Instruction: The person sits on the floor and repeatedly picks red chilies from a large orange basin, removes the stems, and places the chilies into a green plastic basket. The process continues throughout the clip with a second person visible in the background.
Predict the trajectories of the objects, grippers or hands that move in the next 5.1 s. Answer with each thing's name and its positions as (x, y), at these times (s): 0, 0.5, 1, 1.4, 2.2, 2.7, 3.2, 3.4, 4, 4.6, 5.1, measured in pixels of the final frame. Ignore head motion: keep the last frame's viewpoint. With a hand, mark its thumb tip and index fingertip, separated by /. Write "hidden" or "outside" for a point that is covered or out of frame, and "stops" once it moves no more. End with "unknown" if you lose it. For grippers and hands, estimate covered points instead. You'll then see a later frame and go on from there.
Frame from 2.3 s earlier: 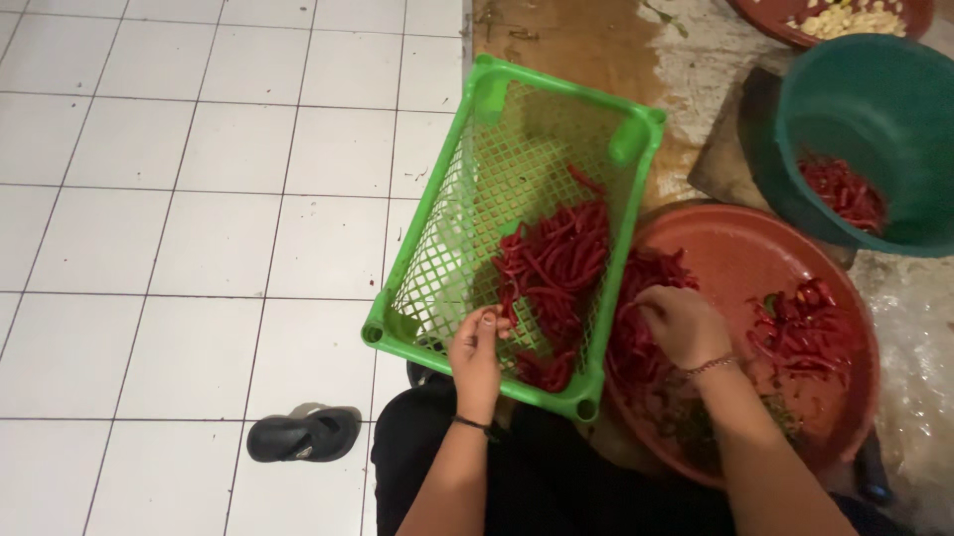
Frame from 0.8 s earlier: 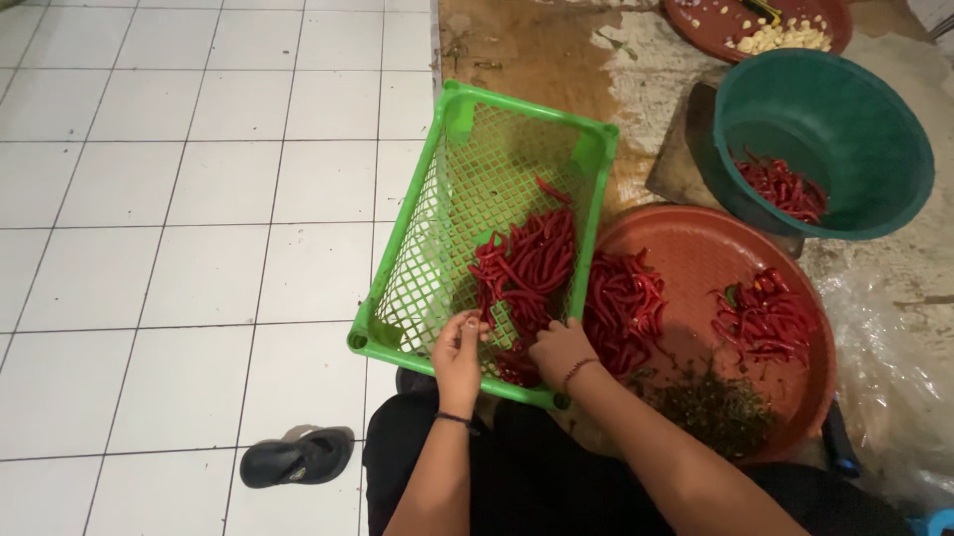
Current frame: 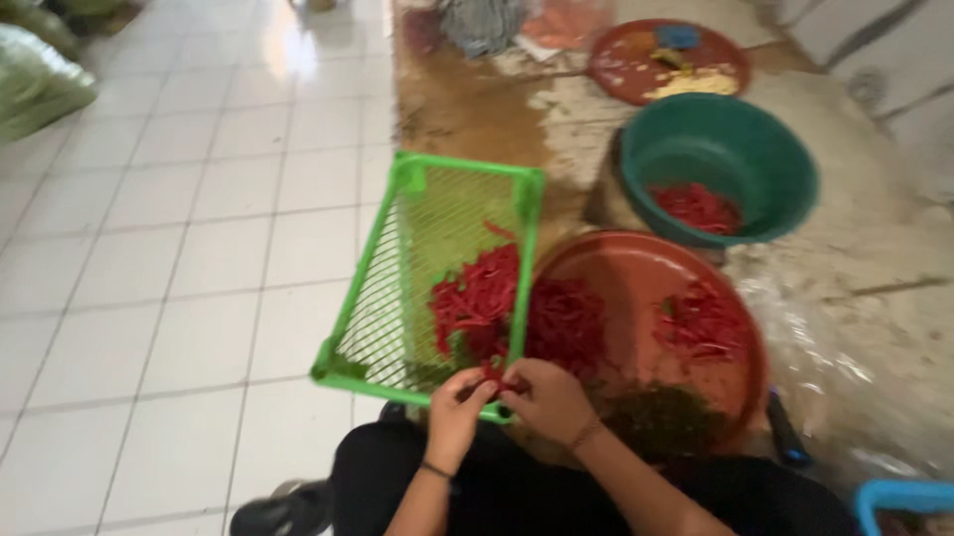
red chili: hidden hidden hidden hidden hidden hidden hidden hidden (505, 362) (579, 361) hidden
left hand: (494, 383)/(490, 371) (452, 386)/(449, 372) (427, 388)/(420, 371) (399, 371)/(387, 351) (452, 384)/(439, 365) (449, 376)/(434, 358) (453, 378)/(439, 359) (454, 376)/(441, 358) (443, 369)/(431, 351) (438, 364)/(426, 342) (412, 377)/(408, 354)
right hand: (503, 396)/(509, 383) (693, 332)/(695, 328) (622, 366)/(624, 348) (634, 381)/(629, 369) (486, 382)/(488, 380) (581, 330)/(578, 320) (509, 398)/(506, 397) (507, 400)/(504, 396) (517, 354)/(496, 360) (572, 352)/(572, 356) (556, 360)/(551, 346)

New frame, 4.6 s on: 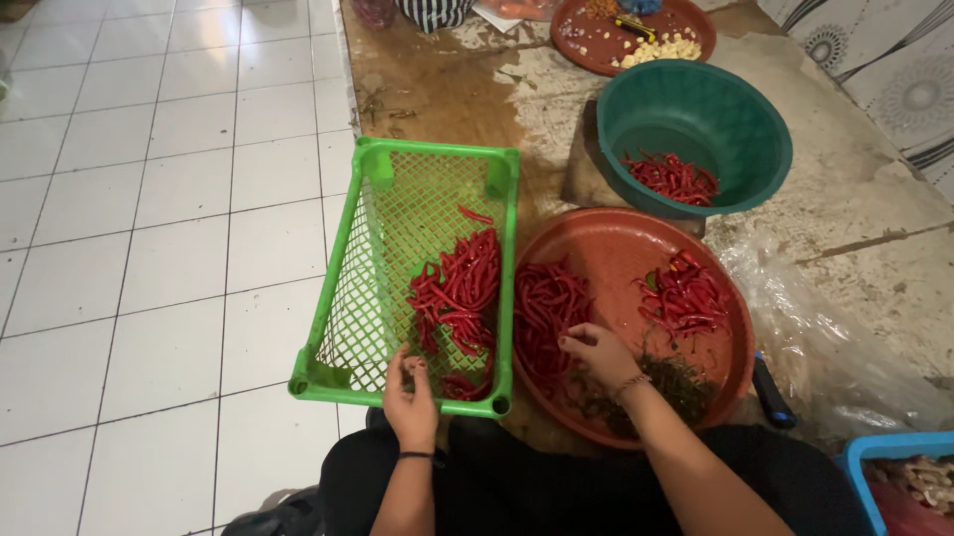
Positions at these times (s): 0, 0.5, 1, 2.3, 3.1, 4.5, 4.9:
left hand: (420, 360)/(405, 339) (394, 377)/(388, 353) (403, 391)/(401, 363) (457, 368)/(451, 355) (402, 389)/(397, 361) (411, 381)/(412, 359) (413, 382)/(414, 359)
right hand: (556, 334)/(556, 338) (541, 344)/(535, 330) (465, 387)/(460, 380) (593, 378)/(589, 352) (554, 319)/(559, 307) (533, 335)/(528, 325) (561, 309)/(560, 289)

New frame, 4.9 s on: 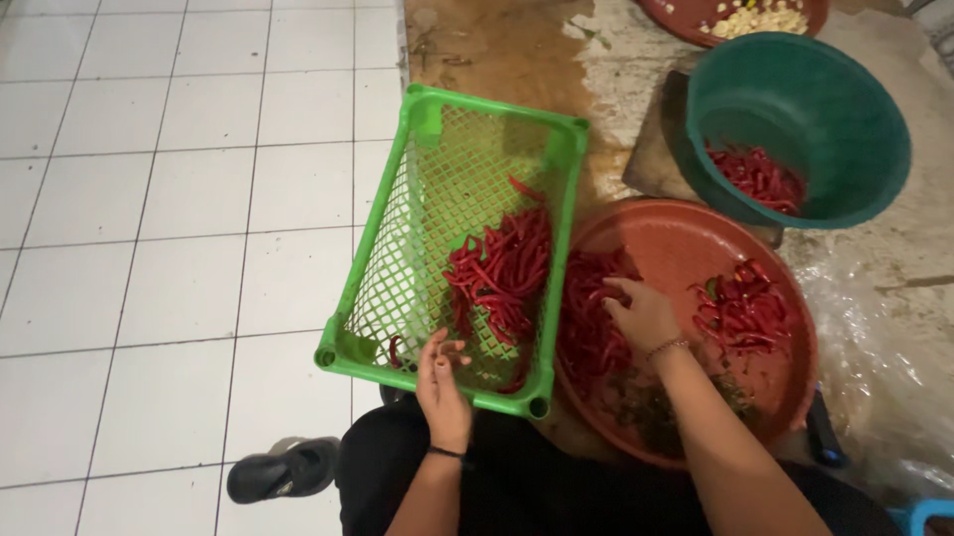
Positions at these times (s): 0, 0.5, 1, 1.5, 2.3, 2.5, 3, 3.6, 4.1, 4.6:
thin red chili: hidden hidden hidden hidden hidden hidden hidden (522, 343) (554, 345) hidden
curved dark red chili: (394, 350) (394, 350) (394, 350) (394, 350) (394, 350) (394, 350) (394, 350) (394, 350) (394, 350) (411, 338)
left hand: (440, 357)/(442, 331) (448, 362)/(451, 337) (448, 357)/(452, 334) (444, 353)/(445, 330) (447, 366)/(452, 339) (449, 362)/(454, 337) (447, 360)/(451, 333) (438, 347)/(443, 326) (427, 321)/(432, 307) (371, 325)/(369, 332)
right hand: (604, 300)/(605, 278) (520, 371)/(515, 367) (502, 350)/(502, 343) (590, 293)/(590, 281) (508, 379)/(509, 381) (511, 380)/(509, 380) (510, 379)/(507, 377) (528, 355)/(520, 339) (564, 352)/(559, 343) (593, 332)/(596, 305)

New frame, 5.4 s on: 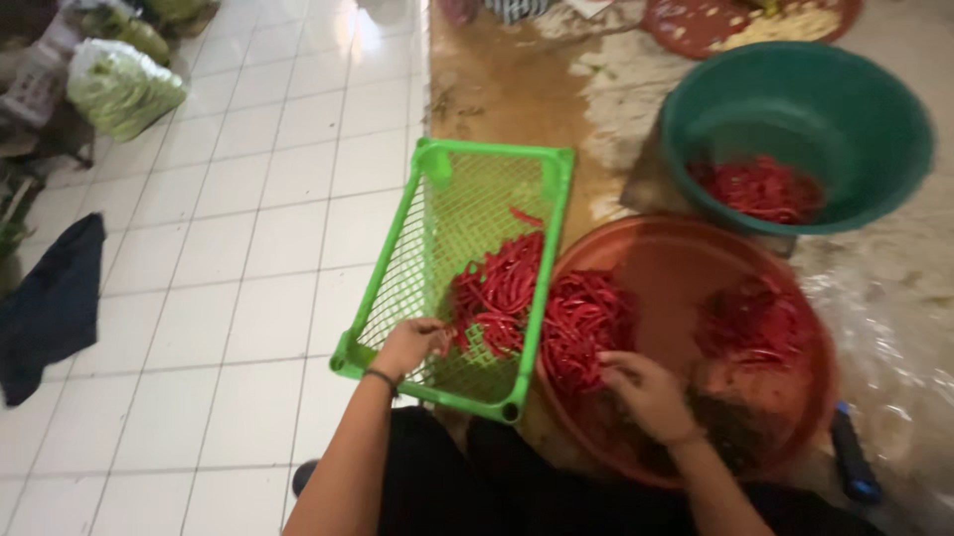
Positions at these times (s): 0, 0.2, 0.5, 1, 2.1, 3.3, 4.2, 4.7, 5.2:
curved dark red chili: (444, 339) (511, 354) (582, 385) (603, 410) hidden hidden hidden hidden hidden
long red chili: hidden hidden hidden hidden hidden hidden hidden (533, 335) (554, 386)
left hand: (452, 332)/(458, 334) (512, 341)/(520, 342) (576, 378)/(584, 370) (515, 411)/(518, 399) (512, 415)/(517, 401) (497, 344)/(493, 329) (448, 358)/(444, 336) (529, 353)/(525, 337) (534, 387)/(536, 378)
right hand: (608, 372)/(600, 358) (576, 390)/(565, 381) (572, 388)/(560, 384) (599, 407)/(593, 395) (607, 385)/(600, 372) (517, 322)/(511, 281) (531, 346)/(516, 341) (544, 331)/(541, 319) (568, 395)/(566, 393)

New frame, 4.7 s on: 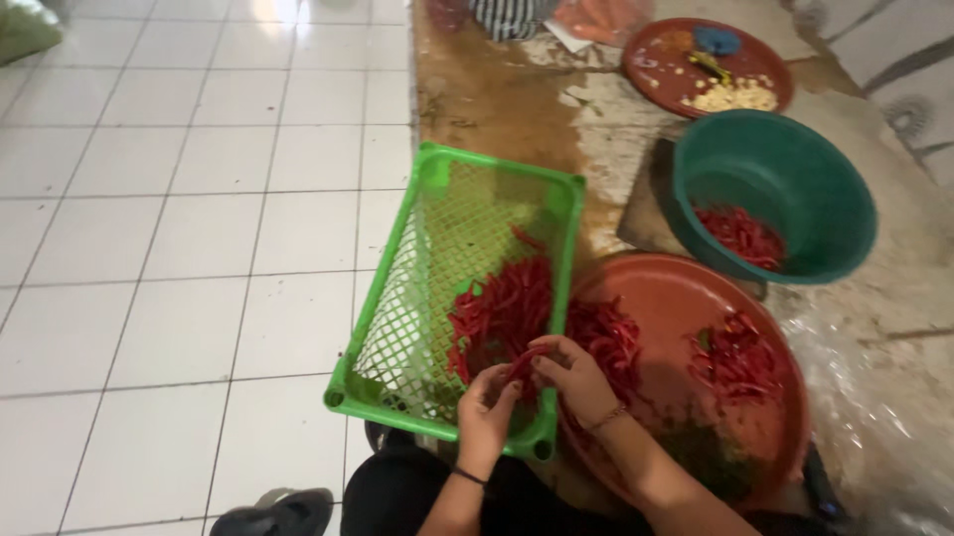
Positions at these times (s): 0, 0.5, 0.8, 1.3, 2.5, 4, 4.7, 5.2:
long red chili: (522, 362) (541, 415) (543, 423) hidden hidden hidden hidden hidden
left hand: (517, 380)/(513, 363) (521, 417)/(522, 407) (523, 419)/(525, 411) (463, 372)/(459, 354) (482, 398)/(485, 379) (494, 402)/(496, 389) (486, 393)/(485, 376) (488, 391)/(488, 378)
right hand: (536, 358)/(529, 345) (556, 425)/(550, 422) (553, 433)/(544, 427) (595, 404)/(594, 388) (580, 375)/(573, 369) (523, 357)/(517, 350) (600, 350)/(595, 348) (601, 361)/(601, 347)

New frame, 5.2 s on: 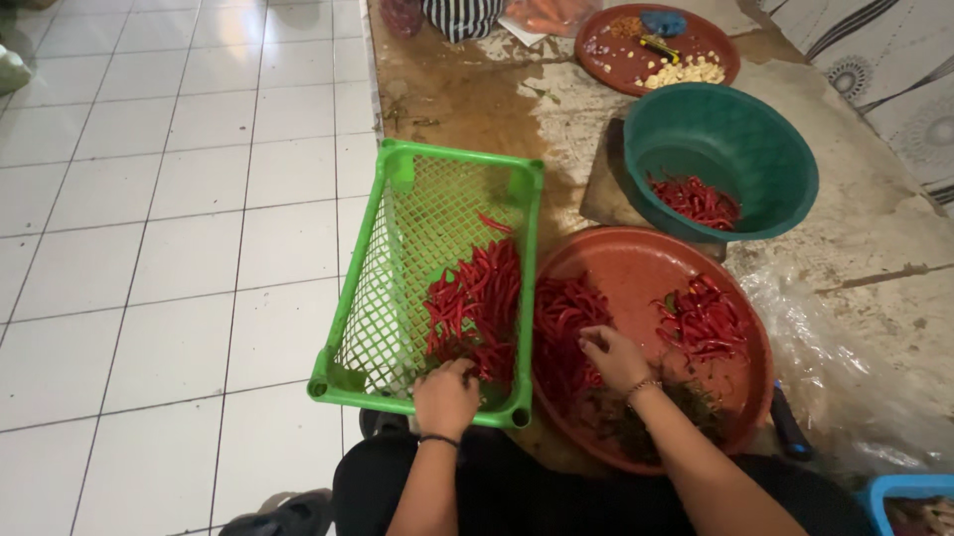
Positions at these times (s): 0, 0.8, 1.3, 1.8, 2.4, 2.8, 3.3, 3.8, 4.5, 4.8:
red chili: hidden hidden (518, 351) (534, 382) (525, 375) hidden hidden hidden hidden hidden
left hand: (471, 378)/(470, 365) (480, 390)/(477, 381) (475, 383)/(475, 371) (527, 396)/(526, 375) (513, 374)/(509, 369) (520, 355)/(522, 355) (422, 351)/(421, 343) (452, 364)/(437, 360) (514, 370)/(505, 362) (525, 360)/(504, 345)
right hand: (575, 336)/(576, 324) (499, 357)/(502, 358) (520, 355)/(513, 352) (553, 388)/(550, 386) (611, 346)/(598, 343) (583, 362)/(573, 360) (580, 374)/(575, 372) (591, 373)/(580, 374) (583, 365)/(574, 366) (581, 366)/(572, 366)

